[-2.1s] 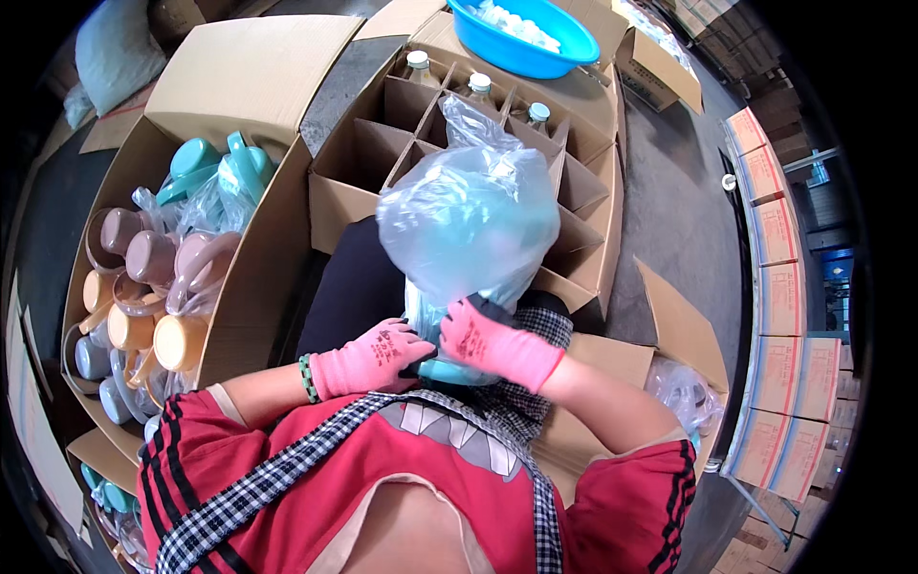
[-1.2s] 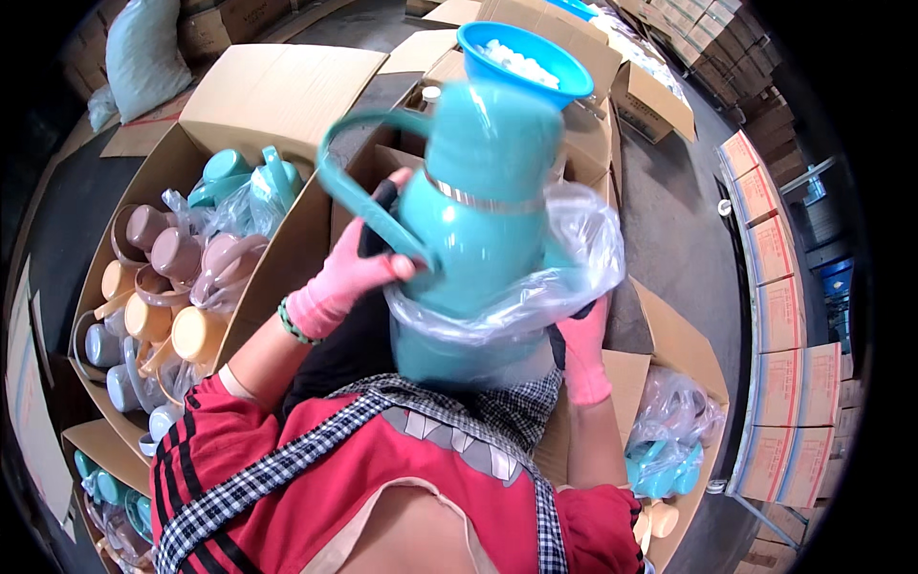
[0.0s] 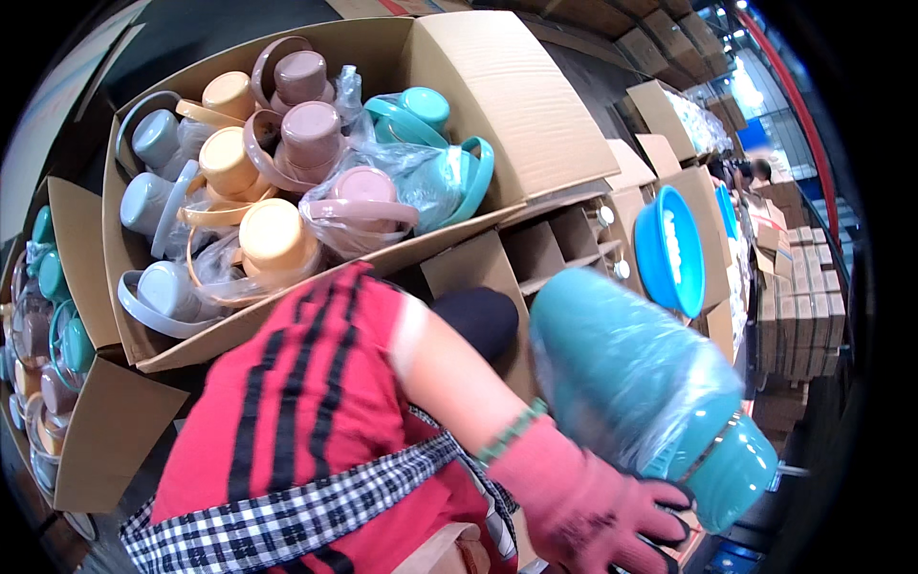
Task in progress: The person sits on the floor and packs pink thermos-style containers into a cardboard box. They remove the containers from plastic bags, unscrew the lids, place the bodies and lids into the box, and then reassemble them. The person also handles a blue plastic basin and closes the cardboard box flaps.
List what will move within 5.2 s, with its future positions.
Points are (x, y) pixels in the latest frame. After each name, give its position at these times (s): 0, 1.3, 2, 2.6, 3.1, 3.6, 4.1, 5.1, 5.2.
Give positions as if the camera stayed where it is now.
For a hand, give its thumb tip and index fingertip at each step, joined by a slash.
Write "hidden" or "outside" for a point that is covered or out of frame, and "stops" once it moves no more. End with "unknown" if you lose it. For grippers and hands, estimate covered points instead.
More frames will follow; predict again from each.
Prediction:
teal thermos in plastic wrap: (645, 387) (412, 114) (426, 119) stops
left hand: outside (354, 275)/(368, 229) (337, 256)/(338, 209) (553, 417)/(577, 409) (508, 412)/(524, 403) (492, 398)/(508, 385) (483, 379)/(501, 365) (470, 392)/(486, 385) (475, 404)/(492, 395)
right hand: (647, 484)/(645, 438) (389, 112)/(373, 121) (494, 386)/(510, 362) (507, 551)/(521, 566) (534, 548)/outside outside outside outside (528, 563)/outside

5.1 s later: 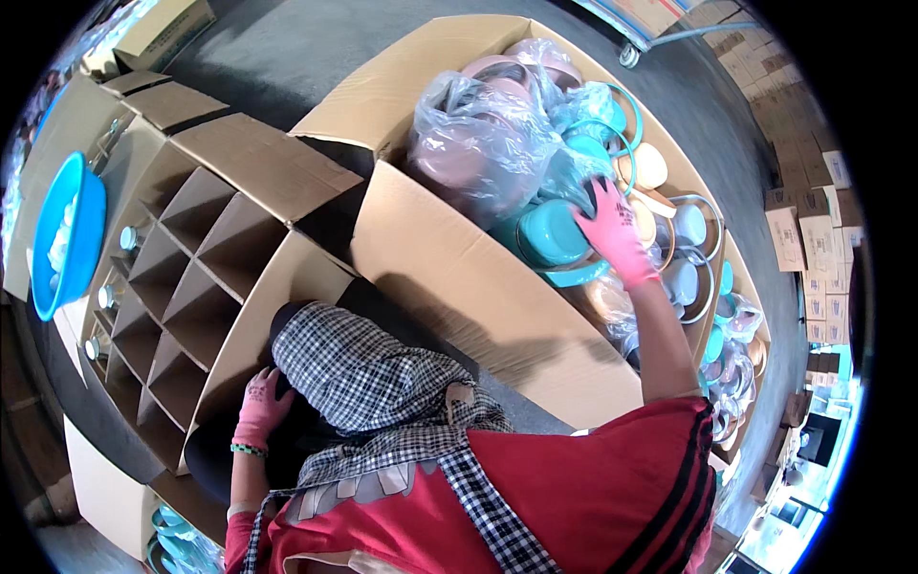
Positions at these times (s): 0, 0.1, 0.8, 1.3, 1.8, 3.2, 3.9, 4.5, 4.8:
pink thermos body: (466, 146) (466, 146) (466, 146) (466, 146) (462, 138) (175, 471) (246, 434) (251, 484) (240, 501)
clear plastic bag: (485, 141) (485, 141) (485, 141) (485, 141) (471, 126) (167, 482) (240, 495) (247, 491) (248, 483)
left hand: (293, 392)/(280, 370) (297, 389)/(282, 363) (298, 400)/(278, 378) (316, 398)/(296, 374) (315, 400)/(297, 376) (227, 479)/(189, 451) (232, 452)/(203, 438) (271, 456)/(220, 449) (237, 468)/(225, 454)
right hand: (565, 217)/(586, 185) (489, 189)/(528, 134) (555, 214)/(577, 200) (470, 200)/(471, 189) (467, 162)/(473, 152) (99, 339)/(91, 309) (186, 478)/(98, 52) (252, 461)/(158, 410) (249, 391)/(179, 364)

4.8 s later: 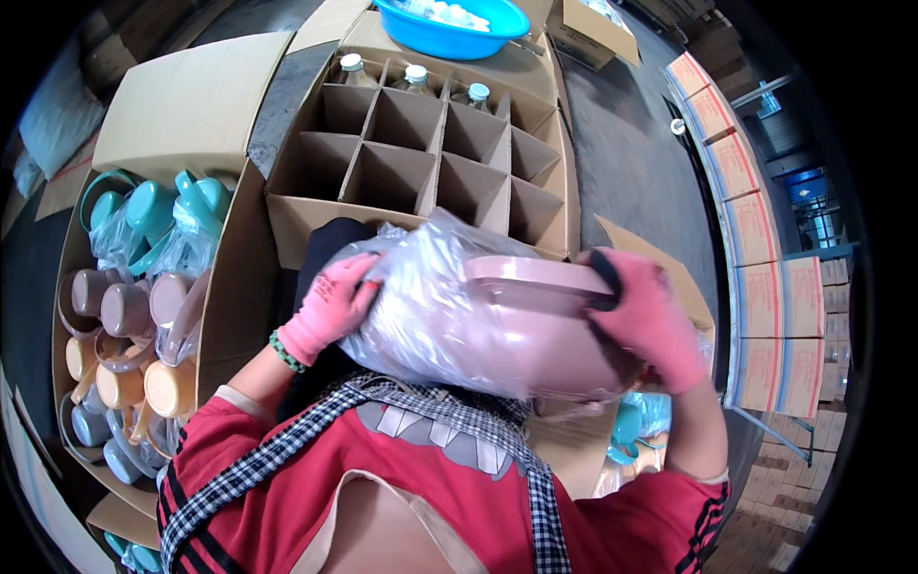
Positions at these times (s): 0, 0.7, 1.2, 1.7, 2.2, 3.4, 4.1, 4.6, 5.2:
pink thermos body: (509, 323) (506, 238) (438, 251) (459, 259) (454, 266) (452, 263) (461, 270) stops
pink screw-on thermos base: hidden (580, 161) (466, 177) (498, 197) (487, 201) (486, 194) (547, 168) (537, 102) (408, 108)
clear plastic bag: (423, 309) (357, 303) (368, 340) stops
left hand: (377, 282)/(379, 261) (352, 354)/(359, 315) (343, 395)/(365, 381) (495, 154)/(487, 158) (489, 212)/(471, 160) (466, 197)/(447, 151) (529, 226)/(508, 165) (524, 153)/(500, 103) (404, 114)/(399, 114)
right hand: (594, 303)/(599, 245) (467, 352)/(482, 345) (423, 380)/(431, 355) (561, 197)/(533, 188) (571, 210)/(549, 197) (566, 202)/(536, 190) (522, 218)/(609, 167) (554, 124)/(566, 106) (477, 77)/(470, 47)

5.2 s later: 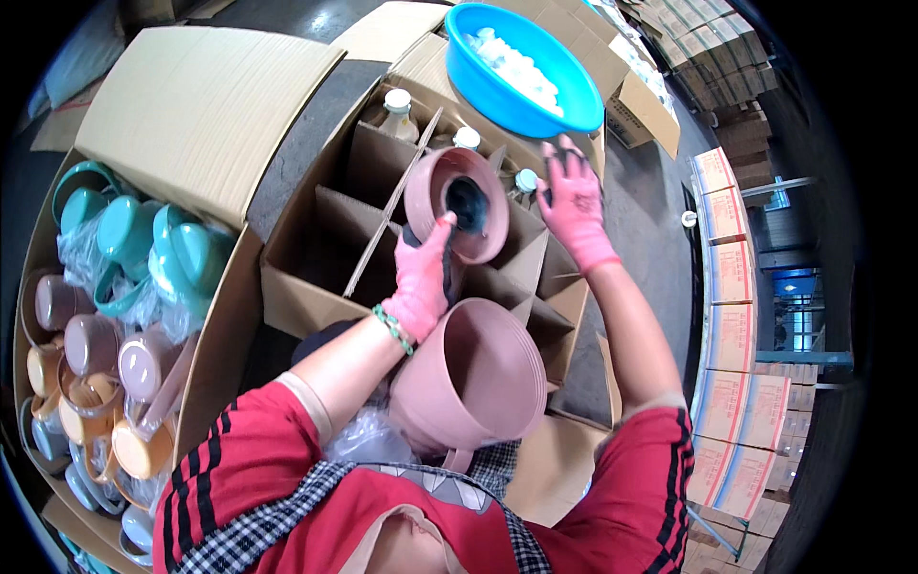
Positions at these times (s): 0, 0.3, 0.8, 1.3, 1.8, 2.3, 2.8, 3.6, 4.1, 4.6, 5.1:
pink thermos body: (466, 380) (466, 380) (466, 380) (466, 380) (466, 380) (466, 380) (426, 376) (421, 382) stops
pink screw-on thermos base: (456, 205) (449, 193) (436, 188) (426, 184) (336, 251) (360, 292) (350, 351) (492, 335) (491, 336) (494, 331) (486, 345)
silver glass thermos liner: (522, 191) (522, 191) (520, 190) (547, 180) (593, 282) (568, 381) (500, 401) hidden hidden hidden hidden
left hand: (451, 215)/(442, 204) (437, 205)/(431, 197) (416, 202)/(414, 193) (376, 194)/(394, 186) (422, 238)/(449, 197) (434, 296)/(448, 268) (416, 317)/(453, 319) (466, 387)/(465, 258) (478, 388)/(472, 312) (466, 363)/(466, 297) (453, 376)/(459, 290)
right hand: (542, 181)/(548, 145) (514, 129)/(521, 100) (505, 188)/(526, 172) (567, 164)/(595, 151) (607, 353)/(606, 326) (566, 331)/(557, 289) (495, 399)/(493, 336) (556, 335)/(534, 301) (558, 317)/(516, 295) (579, 319)/(529, 299) (546, 352)/(530, 325)

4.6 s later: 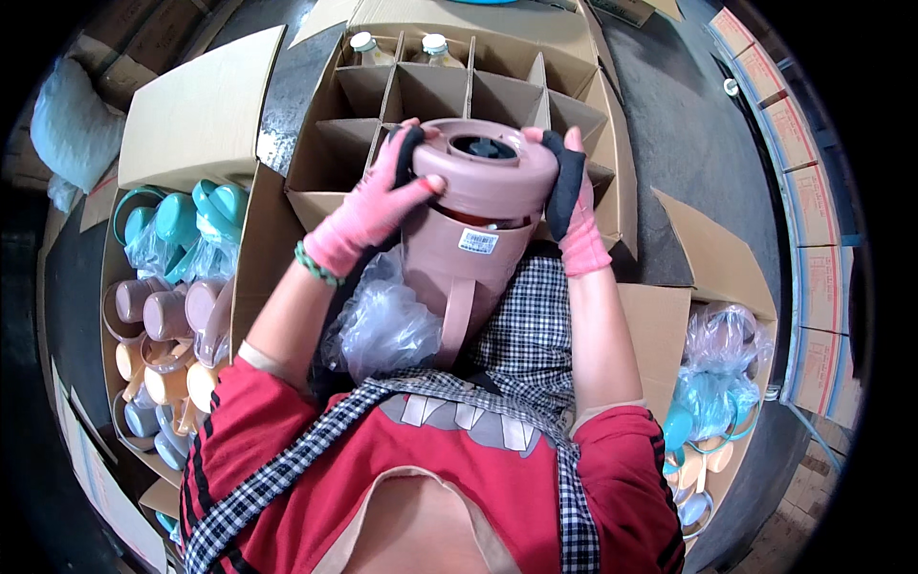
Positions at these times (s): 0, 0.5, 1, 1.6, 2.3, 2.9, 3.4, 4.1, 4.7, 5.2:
pink thermos body: (462, 258) (461, 259) (457, 263) (477, 272) (484, 260) (469, 257) (475, 270) (483, 279) (478, 292) (486, 284)
pink screw-on thermos base: (482, 161) (474, 173) (472, 182) (490, 196) (499, 194) (479, 199) (485, 210) (492, 217) (497, 267) (497, 252)
left hand: (445, 183)/(432, 133) (423, 188)/(425, 130) (413, 154)/(437, 141) (464, 204)/(442, 170) (438, 139)/(443, 127) (408, 145)/(419, 146) (451, 198)/(440, 165) (452, 210)/(435, 165) (475, 211)/(500, 203) (476, 196)/(485, 203)
right hand: (576, 130)/(522, 134) (550, 169)/(532, 156) (529, 206)/(537, 183) (534, 156)/(503, 153) (597, 151)/(559, 156) (557, 185)/(529, 183) (550, 147)/(511, 159) (551, 150)/(516, 157) (545, 264)/(530, 259) (482, 231)/(506, 240)

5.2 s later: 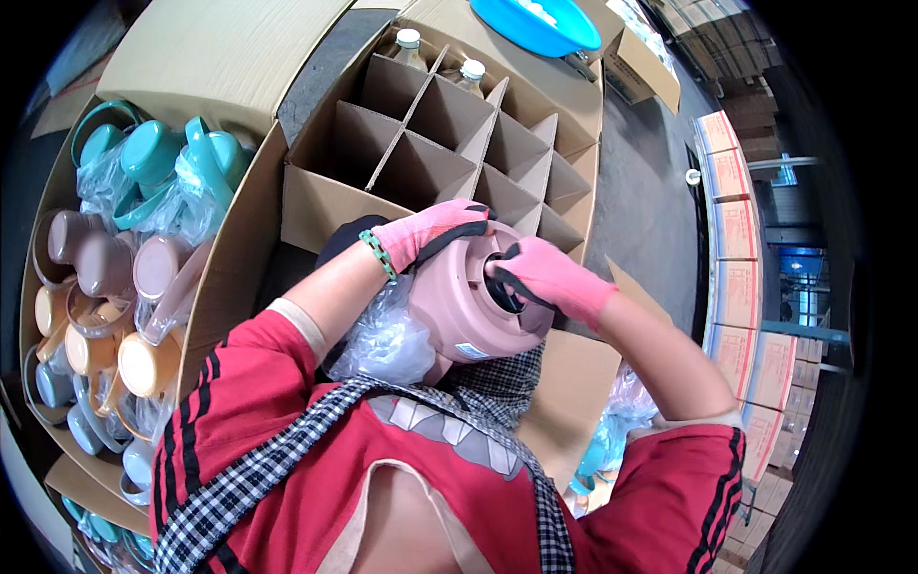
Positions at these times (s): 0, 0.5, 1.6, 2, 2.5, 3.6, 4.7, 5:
pink thermos body: (459, 309) (464, 301) (505, 325) (505, 325) (505, 325) (505, 325) (474, 269) (606, 354)
pink screw-on thermos base: (495, 287) (509, 273) (574, 294) (574, 294) (574, 294) hidden hidden hidden
clear plastic bag: (384, 342) (384, 342) (624, 174) (630, 143) (599, 142) (564, 215) (494, 225) (608, 292)
left hand: (487, 232)/(488, 239) (459, 275)/(463, 228) (477, 272)/(513, 271) (471, 74)/(438, 2) (432, 22)/(447, 21) (396, 47)/(408, 38) (366, 299)/(385, 284) (352, 328)/(377, 286)
right hand: (495, 268)/(502, 278) (442, 360)/(437, 376) (668, 197)/(648, 169) (635, 211)/(645, 182) (644, 208)/(662, 191) (598, 311)/(586, 266) (413, 343)/(422, 326) (553, 328)/(543, 308)

